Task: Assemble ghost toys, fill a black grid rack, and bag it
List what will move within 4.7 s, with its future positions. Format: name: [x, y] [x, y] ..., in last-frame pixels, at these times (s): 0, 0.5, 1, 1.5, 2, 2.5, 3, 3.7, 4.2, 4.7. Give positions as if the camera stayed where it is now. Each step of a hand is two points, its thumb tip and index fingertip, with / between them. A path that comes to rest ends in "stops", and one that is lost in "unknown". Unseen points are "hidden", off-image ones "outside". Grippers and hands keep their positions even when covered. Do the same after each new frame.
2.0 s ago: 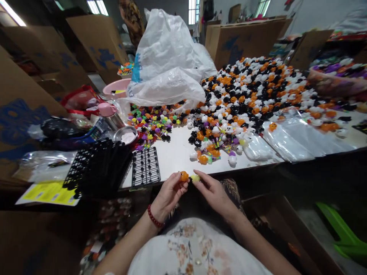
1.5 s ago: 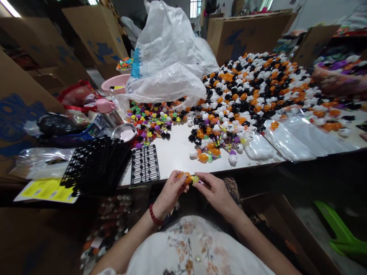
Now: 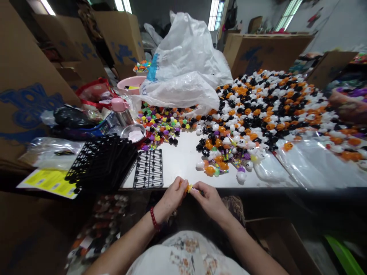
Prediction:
white ghost head: hidden hidden hidden hidden [179, 157] [174, 166] [179, 168] [181, 170] [181, 171] hidden
stick with black spiky ball: [173, 141] [173, 141] [169, 144] [175, 150] [182, 157] [191, 166] [191, 166] [189, 171] [187, 171] [218, 140]
left hand: [188, 179]/[186, 188] [182, 166]/[183, 170] [180, 165]/[182, 170] [181, 165]/[182, 171] [177, 163]/[174, 156] [174, 161]/[177, 159] [176, 161]/[180, 168] [179, 162]/[179, 172] [179, 163]/[179, 173] [174, 161]/[178, 164]
right hand: [192, 188]/[191, 192] [195, 142]/[189, 134] [171, 144]/[170, 142] [193, 134]/[194, 132] [182, 155]/[180, 157] [186, 170]/[188, 169] [191, 172]/[190, 165] [191, 173]/[194, 178] [185, 174]/[185, 178] [213, 143]/[213, 142]

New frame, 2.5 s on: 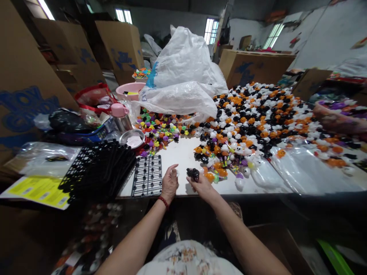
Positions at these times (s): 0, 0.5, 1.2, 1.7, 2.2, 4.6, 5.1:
white ghost head: [175, 173] [179, 175] [181, 178] [182, 178] hidden hidden hidden
stick with black spiky ball: [191, 173] [192, 173] [189, 178] [188, 178] [218, 147] hidden hidden
black round toy head: hidden hidden hidden hidden hidden [205, 179] [216, 198]
stick with black spiky ball: hidden hidden hidden hidden hidden [199, 174] [208, 186]
left hand: [175, 168]/[177, 166] [177, 168]/[181, 175] [180, 169]/[180, 179] [180, 169]/[179, 180] [174, 167]/[178, 171] [195, 168]/[196, 169] [205, 137]/[210, 131]
right hand: [187, 177]/[189, 176] [192, 179]/[191, 172] [192, 180]/[195, 185] [186, 182]/[186, 186] [213, 150]/[213, 149] [195, 173]/[193, 166] [204, 189]/[203, 197]

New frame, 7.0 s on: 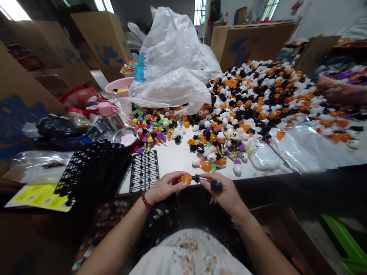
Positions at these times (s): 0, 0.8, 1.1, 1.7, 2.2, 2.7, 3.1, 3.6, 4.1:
black round toy head: [216, 186] [216, 175] [217, 176] [217, 158] hidden hidden hidden hidden hidden
stick with black spiky ball: [197, 179] [198, 175] [199, 176] [204, 152] hidden hidden hidden hidden hidden
orange pumpkin head: [186, 179] [191, 177] [191, 175] [197, 151] hidden hidden hidden hidden hidden
black round toy head: [178, 140] [178, 140] [178, 140] [178, 140] [176, 138] [183, 162] [187, 165] [189, 161] hidden
stick with black spiky ball: hidden hidden hidden hidden [208, 152] [191, 164] [192, 167] [194, 161] hidden
left hand: [188, 184]/[192, 178] [192, 175]/[193, 179] [191, 169]/[190, 176] [184, 153]/[185, 158] [181, 141]/[178, 139] [182, 153]/[182, 160] [186, 157]/[186, 164] [186, 155]/[188, 163] [178, 139]/[176, 136]
right hand: [203, 181]/[200, 177] [201, 173]/[200, 174] [204, 175]/[202, 176] [207, 154]/[206, 153] [205, 155]/[204, 150] [195, 167]/[191, 167] [196, 170]/[192, 171] [201, 161]/[198, 162] [192, 157]/[190, 151]

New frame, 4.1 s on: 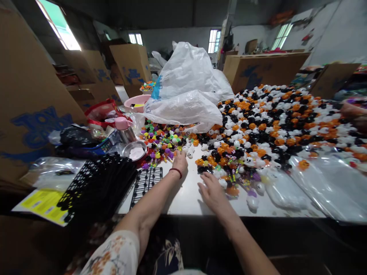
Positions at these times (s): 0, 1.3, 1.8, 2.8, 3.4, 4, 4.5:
white ghost head: hidden [175, 184] [181, 191] hidden hidden hidden hidden
stick with orange spiky ball: hidden [184, 186] [185, 195] hidden hidden hidden hidden
stick with purple spiky ball: hidden [179, 164] [179, 164] [177, 164] [196, 186] [202, 178] [195, 192]
white ghost head: hidden hidden hidden hidden hidden [182, 178] [186, 191]
left hand: [186, 159]/[185, 155] [173, 177]/[174, 182] [180, 182]/[181, 191] unknown
right hand: [201, 182]/[199, 175] [195, 191]/[189, 187] [187, 195]/[183, 195] [179, 167]/[176, 161] [192, 187]/[191, 179] [205, 182]/[203, 174] [199, 193]/[196, 187]

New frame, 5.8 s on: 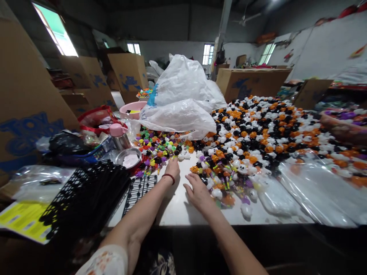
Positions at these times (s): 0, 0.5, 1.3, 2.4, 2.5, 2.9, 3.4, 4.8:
stick with orange spiky ball: hidden [185, 182] [191, 186] [197, 189] [213, 167] hidden hidden hidden
white ghost head: hidden hidden [178, 183] [190, 187] hidden hidden hidden hidden
black round toy head: hidden hidden hidden hidden hidden [182, 149] [172, 168] [180, 171]
right hand: [188, 184]/[184, 175] [186, 184]/[181, 178] [193, 192]/[191, 182] [202, 188]/[197, 185] [216, 174]/[214, 166] [205, 198]/[200, 189] [182, 203]/[178, 199] [192, 202]/[191, 205]

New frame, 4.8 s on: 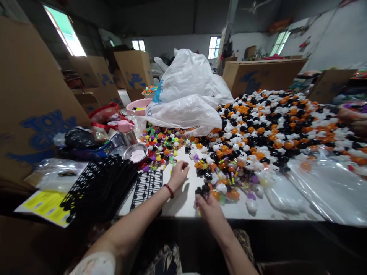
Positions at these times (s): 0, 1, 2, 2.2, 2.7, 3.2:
black round toy head: [185, 166] [187, 187] [194, 189] [218, 157] hidden hidden
stick with black spiky ball: [199, 192] [198, 194] [200, 192] [226, 160] hidden hidden
black round toy head: [205, 190] [211, 200] [212, 193] [235, 164] [199, 187] [203, 203]
stick with yellow spiky ball: hidden [184, 171] [184, 171] [185, 169] [206, 176] [206, 191]
left hand: [188, 168]/[189, 166] [187, 173]/[189, 184] [191, 177]/[195, 187] [188, 171]/[187, 169] [199, 171]/[199, 173] [199, 150]/[195, 148]
right hand: [197, 194]/[196, 198] [202, 199]/[202, 204] [206, 191]/[205, 199] [227, 167]/[228, 165] [206, 190]/[203, 171] [207, 207]/[201, 190]

